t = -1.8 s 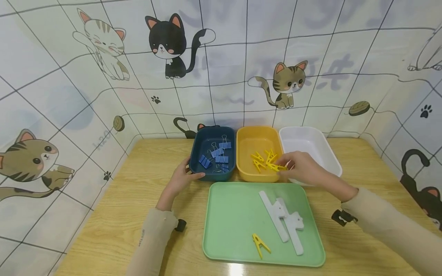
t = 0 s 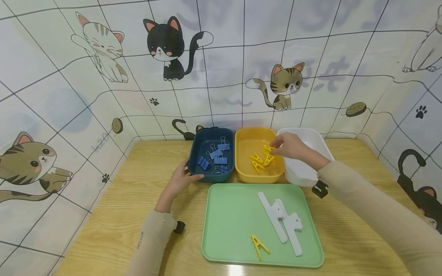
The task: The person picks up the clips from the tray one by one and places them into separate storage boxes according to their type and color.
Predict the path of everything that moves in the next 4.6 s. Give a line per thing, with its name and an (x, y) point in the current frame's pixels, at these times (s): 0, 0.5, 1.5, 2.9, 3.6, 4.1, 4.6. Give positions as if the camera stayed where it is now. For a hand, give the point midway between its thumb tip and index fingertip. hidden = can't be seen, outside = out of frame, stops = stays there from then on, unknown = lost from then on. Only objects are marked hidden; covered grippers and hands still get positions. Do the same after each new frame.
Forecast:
right hand: (273, 150) (270, 146) (268, 146) (271, 157) (273, 179) (272, 198) (272, 223)

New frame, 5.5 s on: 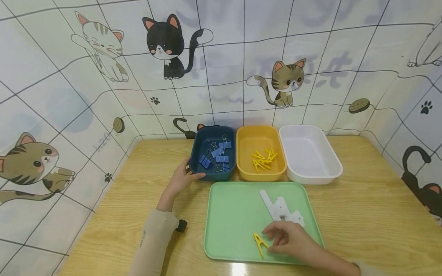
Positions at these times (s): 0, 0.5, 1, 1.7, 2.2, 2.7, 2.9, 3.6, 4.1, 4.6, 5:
yellow clothespin: (260, 244) (260, 243) (260, 247) (264, 239) (264, 228) (262, 218) (262, 212) (265, 197) (267, 182) (269, 173) (271, 166)
right hand: (268, 245) (266, 248) (268, 247) (268, 238) (268, 228) (266, 216) (267, 211) (270, 196) (274, 182) (277, 173) (277, 166)

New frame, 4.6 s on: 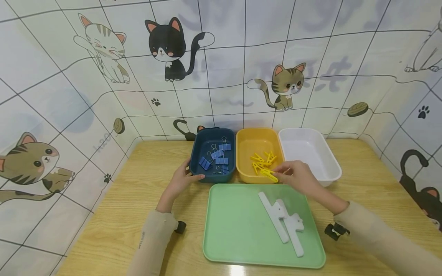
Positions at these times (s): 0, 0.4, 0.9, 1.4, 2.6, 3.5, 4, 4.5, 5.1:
yellow clothespin: (269, 175) (270, 168) (271, 162) (269, 157) (268, 147) hidden hidden hidden hidden
right hand: (276, 175) (277, 168) (278, 162) (276, 157) (275, 147) (271, 142) (270, 147) (274, 156) (276, 170)

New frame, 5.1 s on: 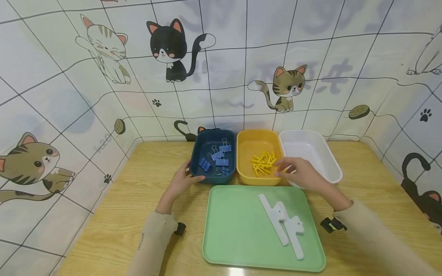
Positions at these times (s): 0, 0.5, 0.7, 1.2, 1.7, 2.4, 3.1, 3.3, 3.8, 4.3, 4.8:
long white bag clip: (275, 218) (275, 218) (275, 218) (275, 218) (275, 218) (275, 218) (274, 218) (274, 218) (274, 217) (274, 214) (277, 206)
right hand: (277, 172) (280, 182) (281, 188) (282, 196) (283, 204) (283, 210) (281, 214) (280, 214) (281, 214) (282, 212) (285, 205)

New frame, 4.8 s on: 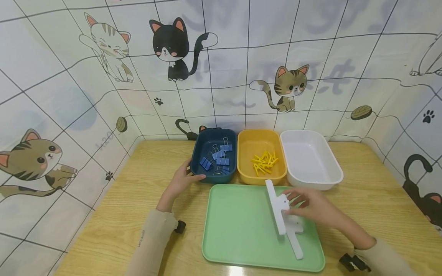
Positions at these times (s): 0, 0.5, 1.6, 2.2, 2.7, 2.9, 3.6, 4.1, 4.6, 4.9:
long white bag clip: (278, 206) (282, 197) (290, 183) (297, 175) (302, 170) (304, 168) (309, 162) (309, 156) (309, 155) (309, 153)
right hand: (286, 205) (291, 198) (300, 183) (308, 176) (313, 171) (314, 168) (320, 162) (320, 157) (320, 154) (320, 153)

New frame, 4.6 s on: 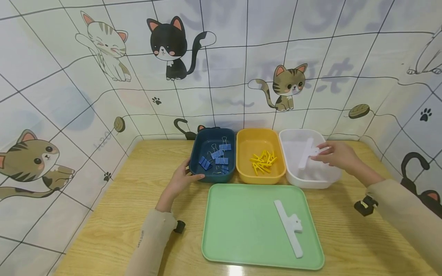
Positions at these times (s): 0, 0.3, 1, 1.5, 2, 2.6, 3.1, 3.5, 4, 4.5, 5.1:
long white bag clip: (308, 153) (308, 152) (306, 151) (304, 152) (303, 153) (305, 162) stops
right hand: (319, 153) (319, 152) (317, 150) (314, 150) (314, 151) (315, 154) (315, 153) (316, 152) (314, 152) (317, 152) (316, 163)

